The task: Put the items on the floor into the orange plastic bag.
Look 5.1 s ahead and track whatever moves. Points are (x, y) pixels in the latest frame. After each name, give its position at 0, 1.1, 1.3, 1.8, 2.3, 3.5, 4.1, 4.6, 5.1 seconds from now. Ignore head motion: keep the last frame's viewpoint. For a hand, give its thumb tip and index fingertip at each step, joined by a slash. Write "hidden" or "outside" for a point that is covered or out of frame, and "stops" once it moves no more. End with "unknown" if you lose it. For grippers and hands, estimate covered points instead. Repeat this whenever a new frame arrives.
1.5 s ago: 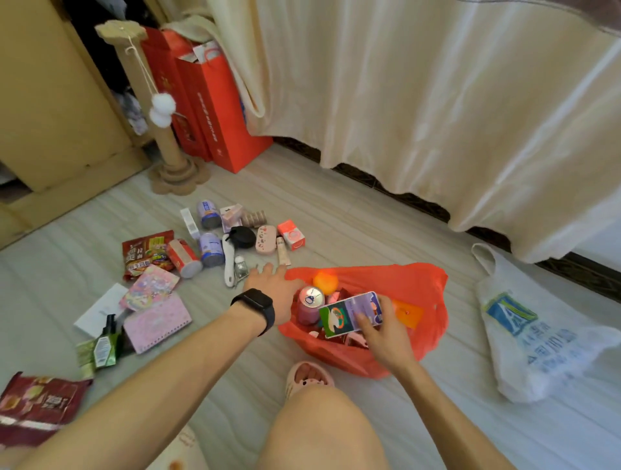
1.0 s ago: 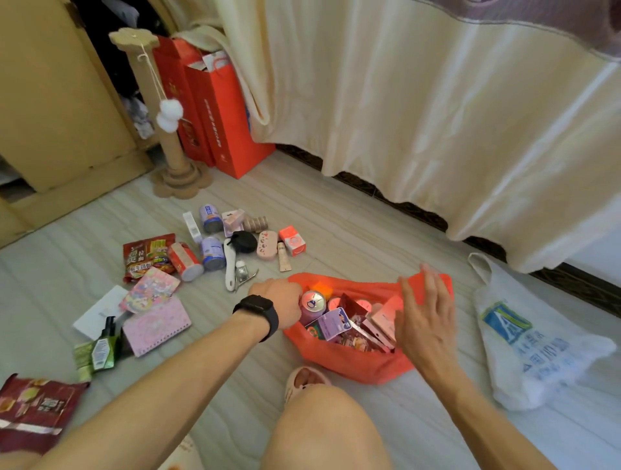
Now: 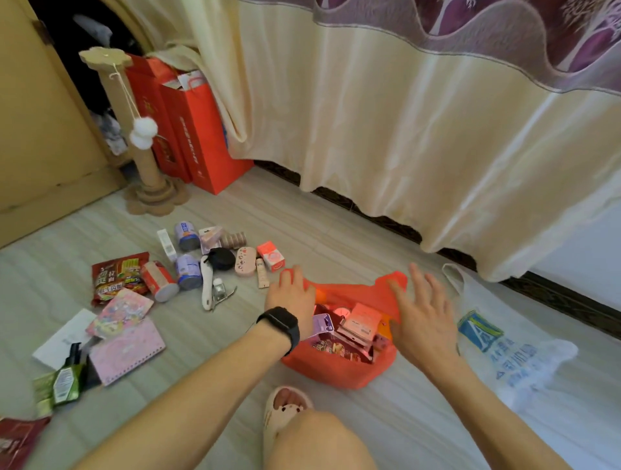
orange plastic bag: (343, 334) (360, 323) (360, 323) (360, 323) (360, 323) (360, 323) (360, 323) (360, 323) (344, 345)
lavender can: (188, 271) (188, 271) (188, 271) (188, 271) (183, 266) (289, 365) (343, 296) (350, 306) (352, 313)
pink spiral notebook: (127, 351) (127, 351) (127, 351) (127, 351) (127, 351) (175, 361) (300, 255) (323, 270) (401, 311)
left hand: (306, 311)/(305, 291) (237, 303)/(251, 270) (161, 342)/(174, 304) (147, 415)/(142, 380) (156, 429)/(141, 383) (179, 385)/(169, 335) (291, 291)/(289, 232) (311, 305)/(314, 248) (331, 326)/(351, 271)
right hand: (396, 329)/(392, 287) (290, 339)/(284, 300) (224, 353)/(212, 319) (204, 385)/(193, 359) (169, 292)/(174, 266) (282, 386)/(289, 346) (333, 297)/(341, 286) (337, 308)/(343, 290) (417, 309)/(427, 291)

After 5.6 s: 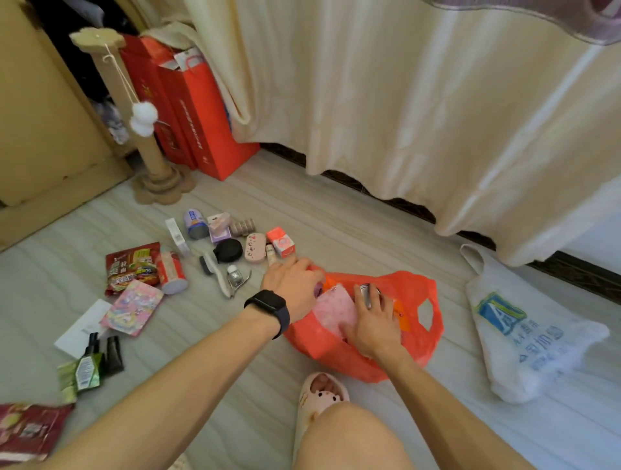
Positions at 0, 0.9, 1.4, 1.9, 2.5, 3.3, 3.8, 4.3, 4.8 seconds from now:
small clear bottle with white cap: (234, 276) (234, 276) (234, 276) (229, 306) (255, 338) (282, 338) (368, 332) (321, 308) hidden
white brush with dark bristles: (215, 273) (215, 273) (215, 273) (215, 273) (220, 327) (146, 355) (230, 310) (227, 309) (213, 311)
metal nail nippers: (239, 285) (239, 285) (239, 285) (239, 285) (232, 366) (171, 330) (216, 307) (243, 295) (207, 298)
left hand: (315, 284)/(325, 274) (159, 333)/(165, 302) (178, 395)/(170, 357) (187, 387)/(172, 357) (209, 361)/(203, 362) (153, 321)/(153, 316) (202, 293)/(198, 297) (220, 267)/(227, 274) (179, 273)/(193, 265)
right hand: (342, 320)/(359, 285) (226, 309)/(210, 287) (235, 305)/(231, 283) (223, 320)/(223, 309) (255, 350)/(247, 340) (280, 356)/(266, 345) (357, 341)/(350, 329) (322, 279)/(317, 272) (202, 311)/(196, 300)

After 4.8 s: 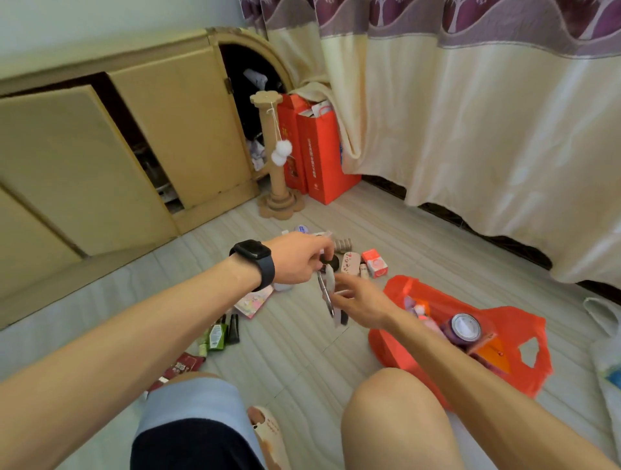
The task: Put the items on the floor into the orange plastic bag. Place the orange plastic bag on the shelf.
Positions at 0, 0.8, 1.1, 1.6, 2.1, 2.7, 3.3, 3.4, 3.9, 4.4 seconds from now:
orange plastic bag: (461, 341) (461, 341) (461, 341) (461, 341) (461, 341) (447, 352) (364, 334) (343, 334) (324, 364) (316, 333)
white brush with dark bristles: (335, 296) (400, 292) (438, 272) (446, 340) (425, 328) stops
metal nail nippers: (325, 289) (365, 300) (361, 312) (397, 275) (446, 298) (427, 326) hidden hidden hidden hidden
left hand: (319, 260)/(328, 256) (369, 281)/(369, 262) (365, 295)/(375, 267) (397, 258)/(403, 256) (436, 281)/(432, 271) (392, 290)/(395, 297) (308, 280)/(319, 283) (287, 272)/(297, 274) (289, 281)/(300, 281) (266, 253)/(270, 265)
right hand: (326, 295)/(321, 286) (392, 276)/(387, 292) (436, 250)/(420, 262) (441, 332)/(434, 329) (462, 306)/(455, 304) (521, 336)/(557, 326) (396, 268)/(395, 274) (375, 266)/(373, 276) (317, 275)/(307, 277) (309, 243)/(307, 257)

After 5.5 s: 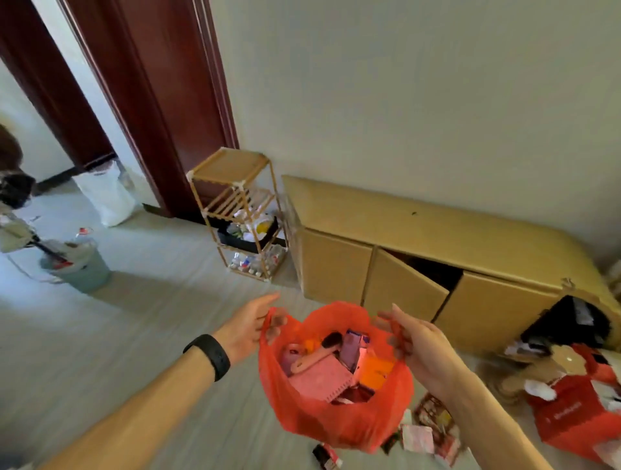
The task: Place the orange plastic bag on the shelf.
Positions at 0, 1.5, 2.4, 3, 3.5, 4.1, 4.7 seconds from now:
orange plastic bag: (335, 378) (139, 88) (185, 107) (197, 132) (194, 127) (187, 116) (196, 132)
left hand: (282, 295)/(289, 316) (151, 61)/(153, 75) (191, 124)/(192, 108) (215, 144)/(216, 148) (209, 141)/(212, 141) (200, 129)/(203, 131) (195, 148)/(199, 150)
right hand: (388, 306)/(375, 317) (195, 73)/(197, 80) (212, 126)/(242, 119) (228, 132)/(230, 136) (205, 137)/(211, 136) (216, 123)/(217, 130) (231, 147)/(236, 140)

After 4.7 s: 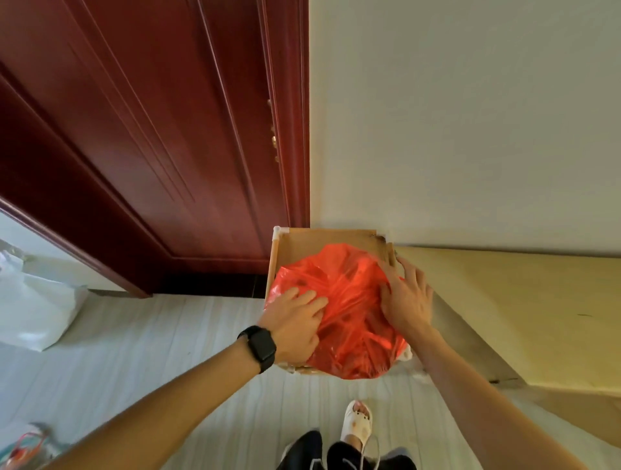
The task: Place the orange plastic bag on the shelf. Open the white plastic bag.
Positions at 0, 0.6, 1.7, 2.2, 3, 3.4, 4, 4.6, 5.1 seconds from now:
orange plastic bag: (338, 312) (338, 309) (574, 446) hidden hidden hidden hidden hidden hidden
left hand: (320, 332)/(317, 318) (341, 288)/(335, 264) outside unknown
right hand: (385, 285)/(382, 258) (355, 294)/(360, 267) unknown

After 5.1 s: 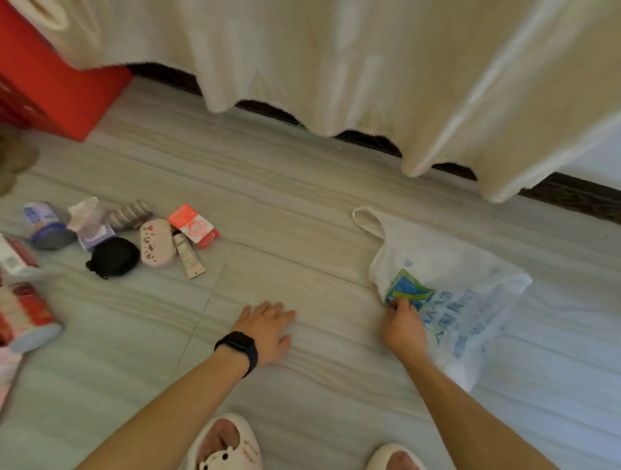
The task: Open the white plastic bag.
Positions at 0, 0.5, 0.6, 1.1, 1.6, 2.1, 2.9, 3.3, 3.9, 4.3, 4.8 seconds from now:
white printed plastic bag: (448, 296) (347, 446) (387, 441) (482, 448) (359, 441) (361, 444) (311, 391) (293, 332) (317, 315) (334, 307) outside
left hand: (289, 334)/(292, 305) (283, 337)/(299, 303) (318, 332)/(299, 328) (556, 373)/(521, 329) (143, 340)/(158, 316) (167, 365)/(222, 403) (196, 404)/(220, 299) (254, 314)/(239, 273) (266, 309)/(281, 285) (296, 319)/(313, 301) outside
right hand: (395, 311)/(391, 304) (372, 349)/(358, 349) (439, 316)/(421, 308) (459, 432)/(491, 322) (598, 344)/(579, 330) (530, 324)/(519, 306) (432, 351)/(413, 309) (361, 307)/(374, 278) (377, 369)/(358, 290) (333, 317)/(318, 288) (132, 391)/(82, 325)

